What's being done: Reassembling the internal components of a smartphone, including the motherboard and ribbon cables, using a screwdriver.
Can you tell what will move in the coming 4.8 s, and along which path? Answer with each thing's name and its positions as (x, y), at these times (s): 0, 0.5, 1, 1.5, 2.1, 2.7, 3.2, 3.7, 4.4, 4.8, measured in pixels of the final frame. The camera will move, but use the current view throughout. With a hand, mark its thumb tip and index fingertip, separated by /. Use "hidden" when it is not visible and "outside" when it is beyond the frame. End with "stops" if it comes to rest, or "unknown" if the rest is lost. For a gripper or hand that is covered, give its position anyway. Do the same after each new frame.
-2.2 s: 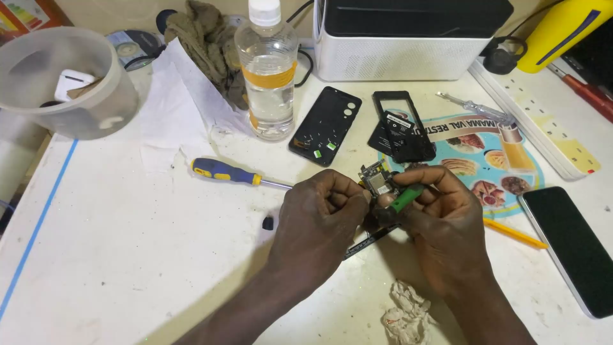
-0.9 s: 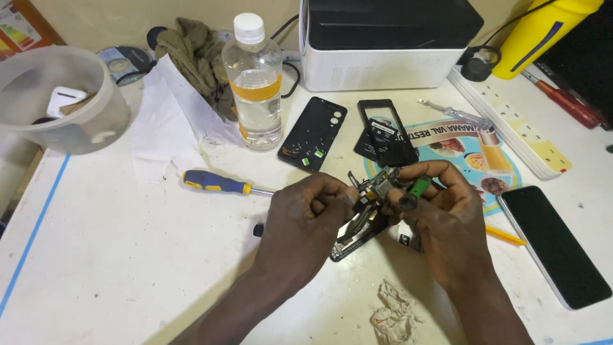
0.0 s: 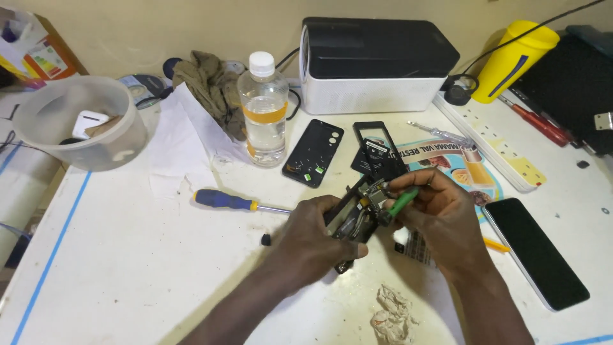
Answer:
open black smartphone chassis: (351, 225) (329, 192) (343, 196) (341, 198) (342, 195) (347, 197) (343, 203) (337, 197) (336, 205) (339, 200)
phone motherboard: (375, 198) (349, 162) (350, 170) (348, 170) (349, 167) (351, 161) (342, 170) (340, 168) (338, 177) (340, 175)
green precision screwdriver: (405, 199) (388, 150) (392, 160) (389, 160) (387, 160) (391, 156) (382, 163) (385, 160) (385, 164) (394, 163)
left hand: (370, 252)/(354, 231) (348, 196)/(331, 179) (367, 203)/(354, 179) (363, 197)/(353, 181) (362, 197)/(354, 177) (354, 191)/(349, 172) (344, 168)/(351, 166) (336, 168)/(344, 162) (329, 167)/(339, 168) (330, 167)/(344, 161)
right hand: (388, 208)/(395, 187) (371, 161)/(377, 136) (376, 170)/(383, 144) (367, 173)/(378, 146) (364, 170)/(377, 146) (362, 162)/(384, 140) (352, 170)/(376, 143) (359, 166)/(376, 140) (361, 173)/(381, 151) (369, 163)/(384, 152)

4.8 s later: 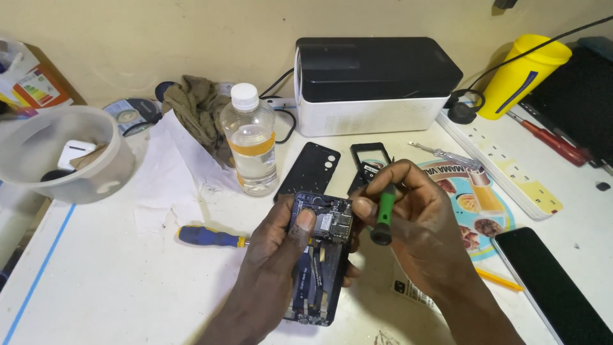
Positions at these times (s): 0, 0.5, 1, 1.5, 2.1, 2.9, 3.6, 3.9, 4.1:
green precision screwdriver: (386, 206) (384, 217) (383, 216) (400, 216) (402, 215) (408, 213) (391, 218) (408, 210) (408, 211)
left hand: (312, 214)/(332, 201) (313, 216)/(332, 205) (331, 224)/(332, 207) (323, 217)/(327, 197) (311, 220)/(339, 214) (321, 225)/(337, 219) (331, 219)/(337, 199) (318, 219)/(345, 211) (317, 218)/(340, 219)
right hand: (357, 207)/(375, 192) (352, 211)/(380, 204) (349, 213)/(378, 202) (368, 203)/(388, 199) (353, 210)/(389, 197) (358, 212)/(392, 197) (343, 219)/(377, 206) (359, 210)/(394, 196) (358, 213)/(395, 200)

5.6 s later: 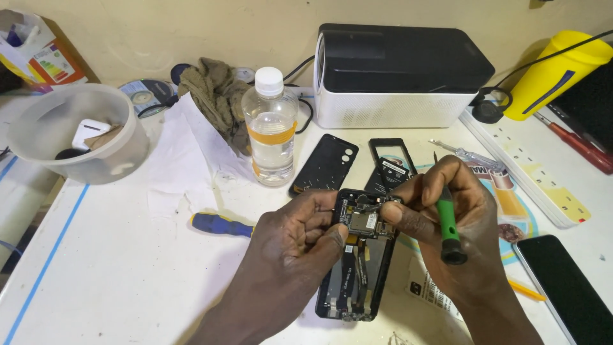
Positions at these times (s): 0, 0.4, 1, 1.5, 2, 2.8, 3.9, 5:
open black smartphone chassis: (358, 256) (357, 261) (362, 271) (364, 259) (358, 262) (358, 261) (376, 234) (313, 163)
phone motherboard: (367, 218) (364, 221) (361, 230) (359, 221) (351, 232) (352, 231) (334, 228) (346, 195)
green precision screwdriver: (446, 215) (445, 211) (435, 213) (431, 214) (423, 225) (420, 225) (484, 185) (437, 230)
left hand: (346, 228)/(362, 213) (325, 218)/(355, 216) (349, 227)/(352, 211) (353, 226)/(341, 191) (344, 216)/(348, 213) (348, 217)/(354, 212) (323, 208)/(333, 196) (345, 218)/(331, 164)
right hand: (388, 215)/(431, 201) (386, 214)/(427, 197) (381, 221)/(414, 202) (378, 209)/(413, 199) (366, 221)/(405, 209) (366, 222)/(401, 209) (447, 161)/(469, 166) (387, 199)/(405, 193)

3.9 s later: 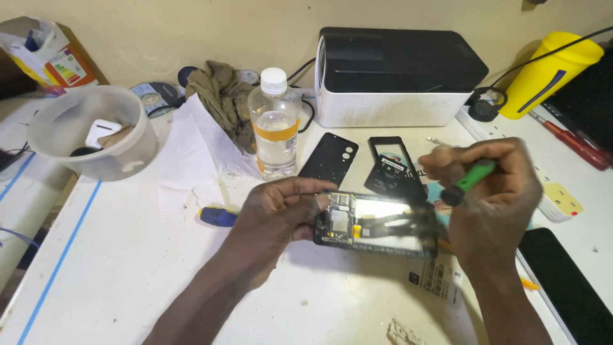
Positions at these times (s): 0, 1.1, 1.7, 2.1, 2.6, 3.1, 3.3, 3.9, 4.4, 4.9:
open black smartphone chassis: (375, 224) (316, 155) (307, 157) (305, 159) (294, 154) stops
phone motherboard: (336, 218) (347, 185) (343, 180) (340, 181) (336, 178) stops
green precision screwdriver: (475, 175) (432, 217) (481, 191) (466, 216) (450, 215) (449, 215) (448, 215) (447, 216) (447, 215) (445, 224)
left hand: (326, 200)/(335, 190) (346, 204)/(333, 157) (342, 199)/(316, 153) (341, 201)/(315, 155) (341, 202)/(306, 148) (342, 203)/(307, 151) (343, 202)/(308, 153) (342, 203)/(305, 148) (342, 202)/(307, 151) (343, 206)/(304, 159)
right hand: (441, 154)/(461, 158) (385, 189)/(402, 184) (471, 166)/(401, 144) (389, 210)/(389, 193) (373, 209)/(388, 203) (373, 210)/(386, 204) (372, 211)/(388, 204) (370, 208)/(384, 203) (369, 209)/(385, 204) (366, 210)/(382, 209)

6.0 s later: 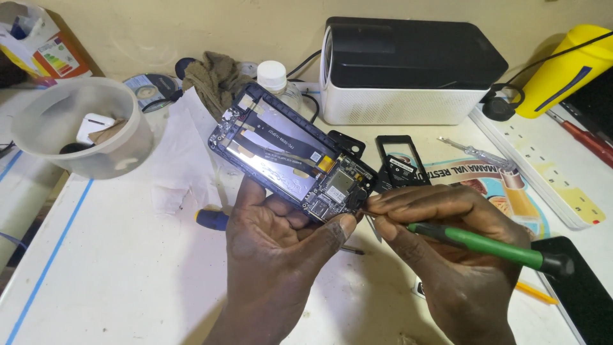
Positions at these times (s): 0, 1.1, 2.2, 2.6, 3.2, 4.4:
open black smartphone chassis: (292, 156) (293, 156) (297, 153) (302, 155) (297, 157) (358, 259)
phone motherboard: (337, 190) (337, 190) (347, 193) (350, 195) (344, 182) (359, 221)
green precision screwdriver: (469, 241) (467, 244) (434, 276) (437, 265) (416, 250) (482, 231)
left hand: (350, 220)/(299, 151) (352, 220)/(302, 153) (349, 221)/(316, 176) (351, 223)/(322, 183) (335, 203)/(319, 163) (355, 212)/(361, 196)
right hand: (377, 223)/(394, 219) (374, 223)/(394, 221) (365, 218)/(364, 215) (367, 221)/(368, 213) (346, 231)/(356, 213) (396, 208)/(381, 202)

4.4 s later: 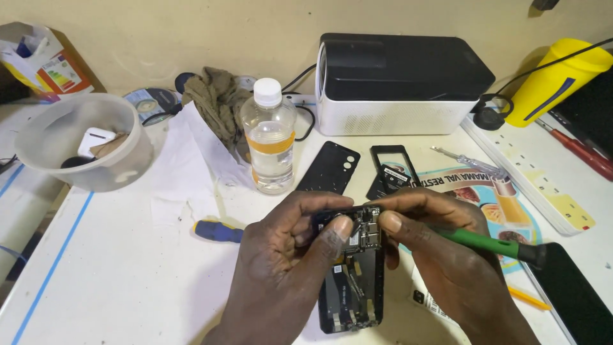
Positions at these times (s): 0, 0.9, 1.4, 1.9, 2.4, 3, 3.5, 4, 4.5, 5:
open black smartphone chassis: (351, 268) (356, 267) (364, 275) (358, 257) (359, 248) (363, 263) (363, 275) (359, 267) (353, 282) (345, 280)
green precision screwdriver: (469, 240) (472, 258) (468, 241) (478, 249) (477, 265) (483, 263) (475, 249) (468, 234) (467, 230) (470, 235)
left hand: (347, 223)/(353, 207) (356, 233)/(359, 217) (352, 235)/(362, 205) (350, 235)/(359, 205) (357, 241)/(359, 216) (361, 242)/(358, 222) (359, 242)/(365, 212) (356, 236)/(355, 202) (353, 235)/(352, 210) (350, 231)/(347, 208)

